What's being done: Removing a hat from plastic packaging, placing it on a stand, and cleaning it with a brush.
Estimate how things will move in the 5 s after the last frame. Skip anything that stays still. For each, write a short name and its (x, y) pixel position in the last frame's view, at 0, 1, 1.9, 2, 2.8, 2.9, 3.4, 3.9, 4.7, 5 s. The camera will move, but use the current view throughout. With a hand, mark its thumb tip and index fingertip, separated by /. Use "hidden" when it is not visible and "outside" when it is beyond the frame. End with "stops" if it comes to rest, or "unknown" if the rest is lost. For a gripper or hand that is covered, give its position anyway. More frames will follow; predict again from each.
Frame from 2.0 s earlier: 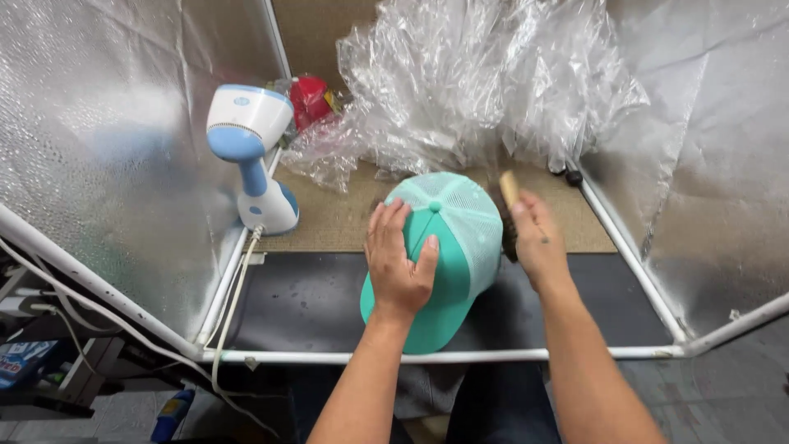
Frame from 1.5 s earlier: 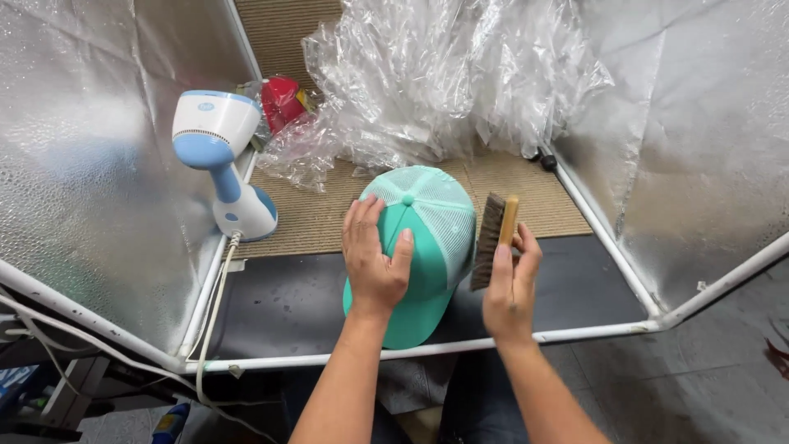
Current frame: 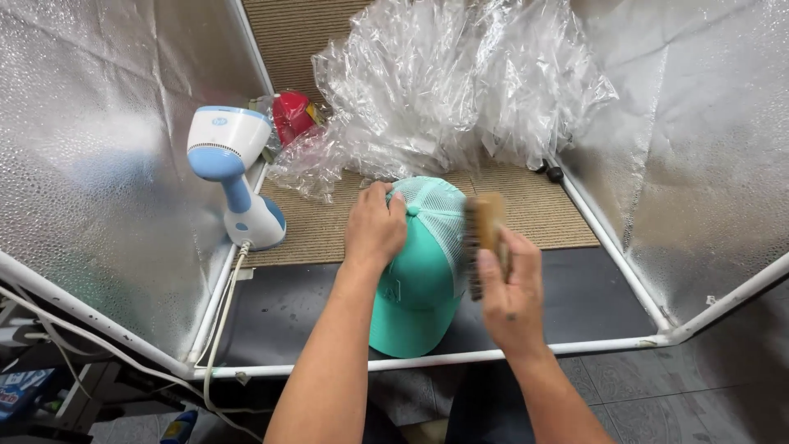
wooden bristle brush: (485, 242) (490, 262) (492, 248) (493, 253) (497, 253) (475, 249) (438, 220) (407, 198) (498, 242) (491, 238)
right hand: (477, 251)/(496, 229) (498, 254)/(501, 247) (472, 207)/(470, 210) (483, 217)/(481, 220) (504, 253)/(514, 237) (488, 263)/(502, 234) (446, 232)/(456, 209) (426, 213)/(424, 191) (508, 230)/(505, 225) (501, 229)/(499, 224)

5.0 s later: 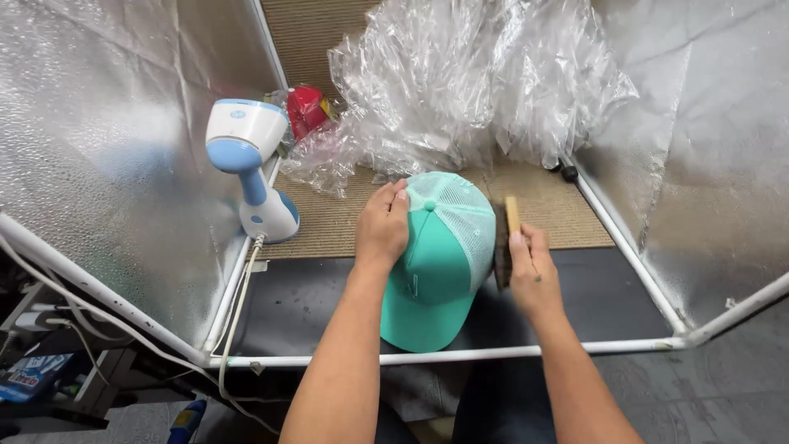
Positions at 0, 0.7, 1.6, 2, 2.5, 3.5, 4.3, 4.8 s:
wooden bristle brush: (508, 241) (519, 249) (520, 242) (507, 262) (512, 240) (526, 232) (515, 246) (517, 232)
left hand: (404, 194)/(406, 183) (403, 194)/(405, 182) (404, 195)/(409, 185) (403, 194)/(409, 182) (402, 192)/(408, 181) (398, 196)/(403, 184) (465, 250)/(440, 227) (471, 254)/(442, 228)
right hand: (519, 232)/(515, 227) (527, 238)/(528, 228) (532, 239)/(532, 225) (515, 233)/(513, 239) (519, 232)/(517, 227) (530, 228)/(531, 219) (519, 237)/(519, 234) (525, 230)/(531, 217)

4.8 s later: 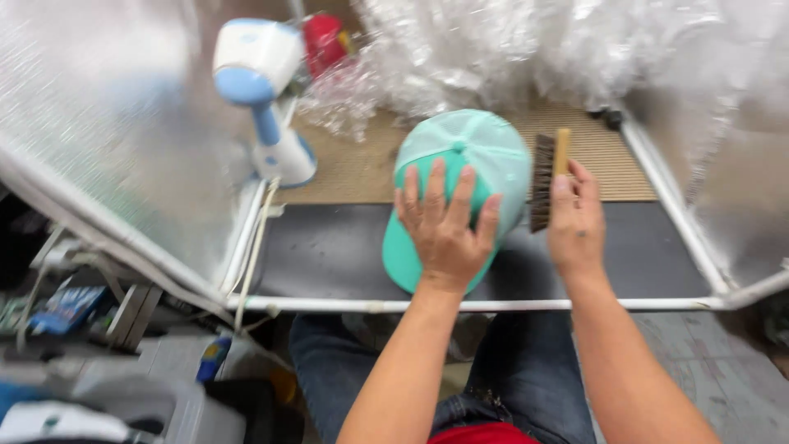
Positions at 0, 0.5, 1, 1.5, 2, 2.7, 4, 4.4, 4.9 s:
teal mesh baseball cap: (459, 197) (465, 195) (463, 201) (461, 197) (464, 209) (466, 199) (483, 220) (481, 215) (476, 218)
wooden bristle brush: (552, 180) (554, 168) (534, 212) (549, 150) (498, 109) (520, 105) (508, 124) (519, 99) (424, 128)
left hand: (502, 200)/(472, 171) (502, 200)/(473, 171) (503, 202)/(474, 173) (503, 199)/(473, 171) (506, 205)/(476, 174) (501, 212)/(462, 165) (477, 208)/(402, 177) (469, 194)/(402, 156) (417, 118)/(414, 126)
right hand: (563, 178)/(570, 163) (568, 168)/(564, 160) (543, 192)/(538, 198) (570, 139)/(570, 133) (496, 106)/(506, 109) (519, 103)/(519, 94) (527, 123)/(528, 106) (515, 116)/(532, 92) (496, 170)/(527, 135)

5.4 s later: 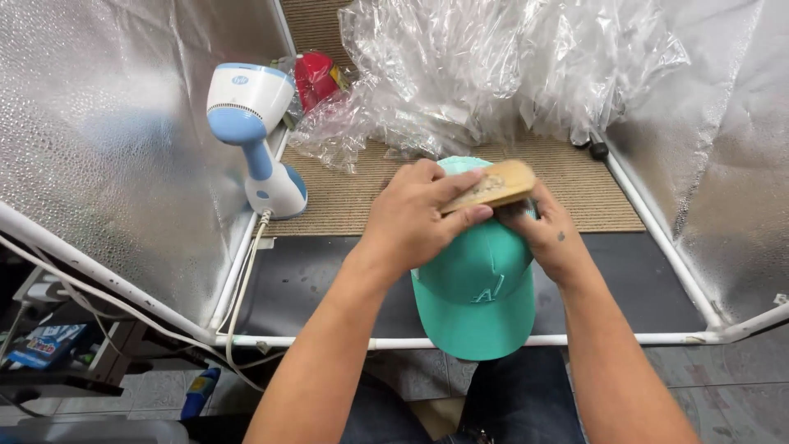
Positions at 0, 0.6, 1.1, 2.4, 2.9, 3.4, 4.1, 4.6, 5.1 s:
wooden bristle brush: (488, 190) (433, 151) (415, 160) (379, 221) (454, 210) (387, 239) (392, 212) (402, 192) (508, 191)
left hand: (473, 193)/(463, 164) (441, 156)/(421, 163) (422, 160)/(407, 161) (382, 226)/(363, 211) (451, 237)/(433, 200) (391, 244)/(371, 227) (403, 224)/(385, 209) (414, 212)/(390, 191) (492, 203)/(493, 170)
right hand: (487, 204)/(505, 168) (488, 206)/(512, 174) (486, 205)/(510, 175) (486, 210)/(508, 179) (490, 206)/(480, 195) (488, 206)/(478, 192) (486, 206)/(480, 192) (487, 210)/(491, 196) (441, 272)/(483, 229)

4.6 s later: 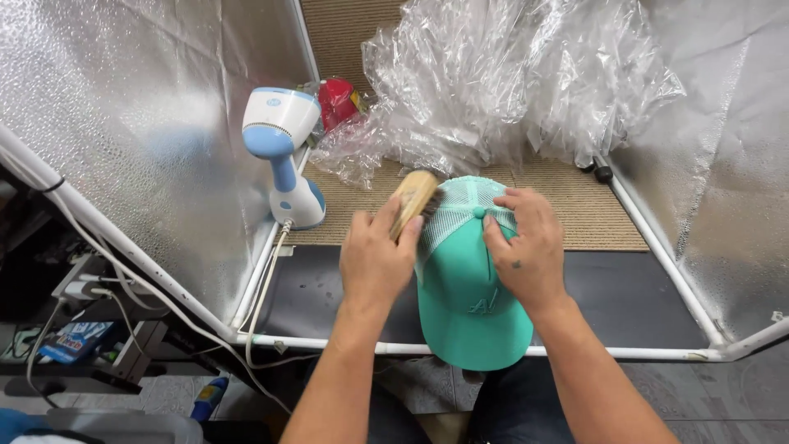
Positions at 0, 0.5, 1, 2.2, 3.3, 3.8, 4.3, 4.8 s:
wooden bristle brush: (413, 206) (511, 208) (454, 161) (479, 177) (411, 214) (433, 188) (497, 180) (481, 195)
left hand: (423, 224)/(402, 205) (495, 219)/(497, 189) (452, 176)/(443, 160) (466, 181)/(458, 166) (439, 189)/(425, 194) (436, 187)/(425, 190) (496, 183)/(482, 174) (462, 200)/(462, 182)
right hand: (491, 225)/(495, 212) (447, 281)/(487, 241) stops

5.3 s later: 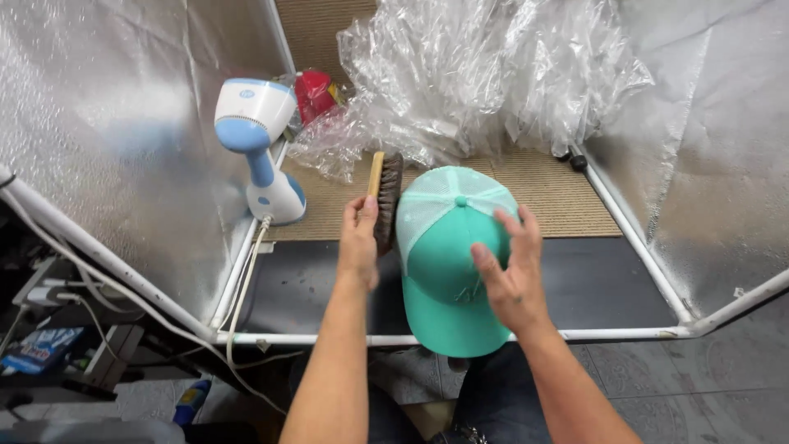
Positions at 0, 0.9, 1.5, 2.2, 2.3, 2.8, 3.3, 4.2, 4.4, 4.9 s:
teal mesh baseball cap: (459, 257) (482, 238) (486, 250) (482, 246) (481, 245) (484, 248) (483, 246) (484, 244) (485, 247) (484, 240)
wooden bristle brush: (382, 197) (393, 222) (406, 245) (469, 263) (484, 273) (422, 239) (445, 213) (418, 224) (405, 225) (393, 221)
left hand: (369, 198)/(371, 201) (402, 238)/(381, 216) (415, 271)/(387, 236) (458, 281)/(426, 242) (464, 284)/(442, 246) (438, 269)/(401, 233) (452, 243)/(429, 207) (430, 254)/(403, 223) (421, 249)/(391, 218) (410, 241)/(380, 221)
right hand: (467, 254)/(495, 214) (459, 158)/(459, 165) stops

